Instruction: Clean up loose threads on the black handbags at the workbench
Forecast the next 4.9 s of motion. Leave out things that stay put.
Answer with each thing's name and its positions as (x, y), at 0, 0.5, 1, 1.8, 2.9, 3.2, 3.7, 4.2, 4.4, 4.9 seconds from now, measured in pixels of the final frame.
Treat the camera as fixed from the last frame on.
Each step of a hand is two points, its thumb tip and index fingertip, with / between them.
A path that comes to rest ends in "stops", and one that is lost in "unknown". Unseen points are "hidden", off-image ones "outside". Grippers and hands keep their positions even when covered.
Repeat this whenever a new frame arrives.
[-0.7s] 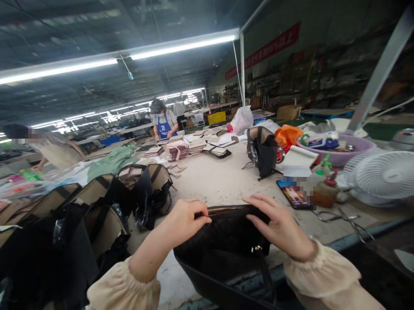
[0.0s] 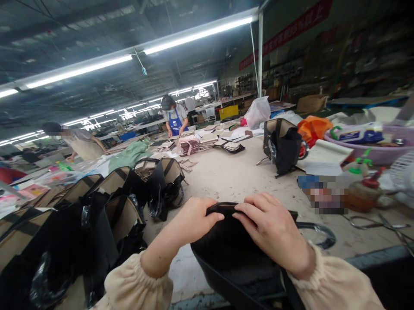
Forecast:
black handbag: (241, 258) (237, 255) (236, 256) (246, 249) (250, 247) stops
left hand: (222, 215)/(219, 217) (219, 212)/(217, 220) (224, 213)/(226, 212) (230, 209)/(234, 202) (244, 199)/(238, 203) (243, 197)/(236, 202) (244, 198)/(240, 202) (247, 201)/(244, 204) (243, 202)/(240, 206) (241, 201)/(236, 206)
right hand: (240, 214)/(236, 210) (239, 208)/(241, 210) (241, 205)/(242, 210) (270, 217)/(263, 190) (270, 206)/(263, 200) (270, 205)/(264, 200) (275, 207)/(269, 198) (276, 205)/(271, 204) (274, 204)/(271, 205) (272, 200)/(272, 205)

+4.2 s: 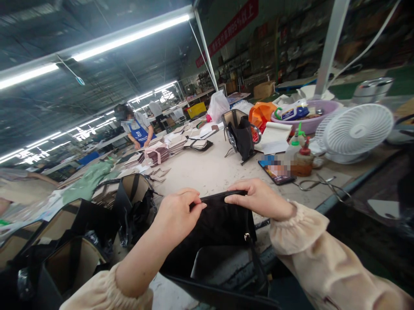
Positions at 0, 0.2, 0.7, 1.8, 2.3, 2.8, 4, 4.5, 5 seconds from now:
left hand: (202, 203)/(200, 208) (199, 206)/(197, 210) (197, 206)/(195, 212) (196, 202)/(193, 209) (196, 202)/(192, 209) (197, 202)/(192, 210) (196, 202)/(192, 210) (196, 202)/(192, 210) (191, 207)/(190, 213)
right hand: (227, 200)/(225, 199) (225, 199)/(225, 200) (224, 196)/(226, 200) (224, 195)/(230, 201) (223, 199)/(223, 200) (214, 199)/(217, 203) (207, 205)/(210, 198) (205, 200)/(212, 205) (206, 201)/(210, 201)

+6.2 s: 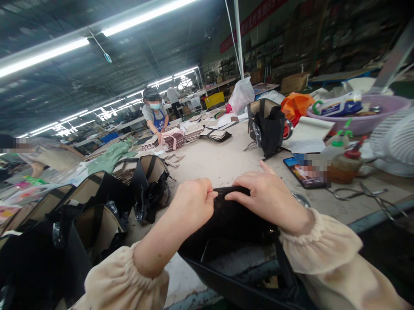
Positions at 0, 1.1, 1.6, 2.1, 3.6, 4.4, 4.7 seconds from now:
left hand: (214, 192)/(210, 199) (212, 193)/(209, 200) (212, 194)/(209, 199) (213, 193)/(209, 199) (208, 193)/(200, 201) stops
right hand: (228, 196)/(236, 193) (224, 195)/(229, 196) (224, 192)/(228, 199) (227, 194)/(226, 193) (228, 192)/(229, 194) (227, 195)/(226, 195) (216, 197)/(222, 198)

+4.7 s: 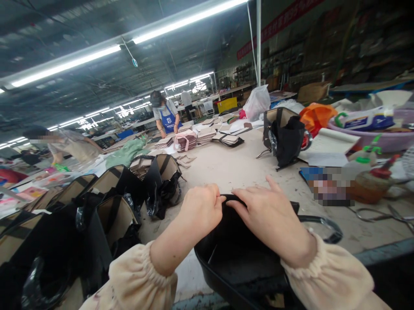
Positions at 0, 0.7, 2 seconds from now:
left hand: (222, 197)/(216, 202) (215, 212)/(212, 189) (218, 196)/(215, 201)

